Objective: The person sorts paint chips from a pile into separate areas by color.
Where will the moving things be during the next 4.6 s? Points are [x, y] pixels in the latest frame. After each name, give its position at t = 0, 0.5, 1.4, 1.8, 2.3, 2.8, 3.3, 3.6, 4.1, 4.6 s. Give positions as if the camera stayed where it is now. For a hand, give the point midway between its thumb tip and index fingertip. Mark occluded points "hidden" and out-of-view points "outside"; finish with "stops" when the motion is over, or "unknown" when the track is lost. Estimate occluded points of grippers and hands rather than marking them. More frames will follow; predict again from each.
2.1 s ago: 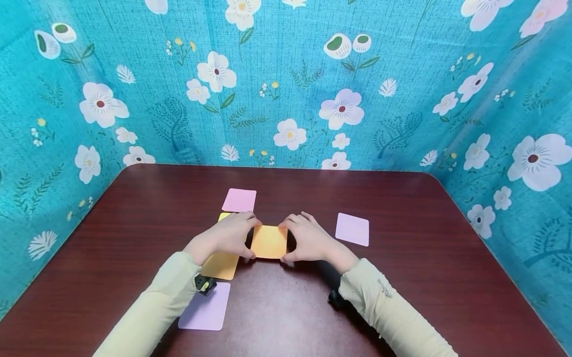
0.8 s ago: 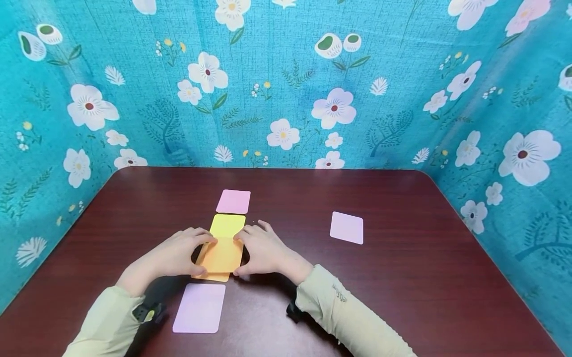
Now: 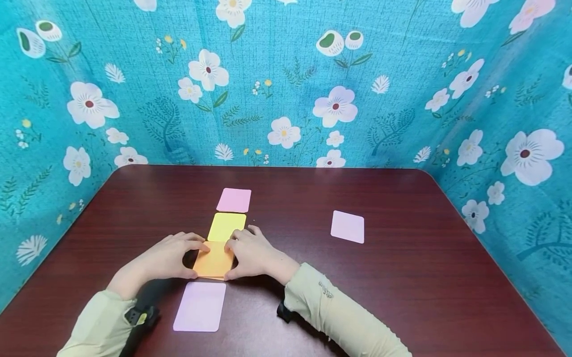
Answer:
left hand: [207, 265] [207, 265] [226, 253] [259, 255] [288, 248] [307, 244] [320, 237] [326, 233] [333, 225] [334, 228]
right hand: [231, 266] [235, 263] [250, 251] [275, 240] [302, 232] [323, 227] [340, 224] [349, 224] [351, 228] [346, 230]

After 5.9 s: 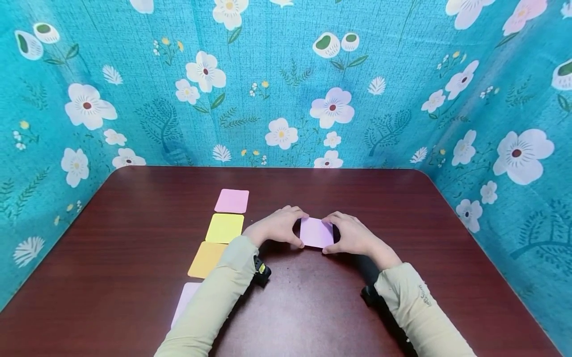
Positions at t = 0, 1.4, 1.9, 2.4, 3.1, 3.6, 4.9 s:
lavender square paint chip: [316, 233] [275, 244] [263, 254] [249, 264] [234, 286] [219, 296] [195, 310]
left hand: [311, 231] [269, 241] [256, 253] [240, 270] [226, 284] [211, 296] [189, 310]
right hand: [327, 235] [293, 249] [283, 259] [269, 272] [255, 292] [241, 302] [214, 320]

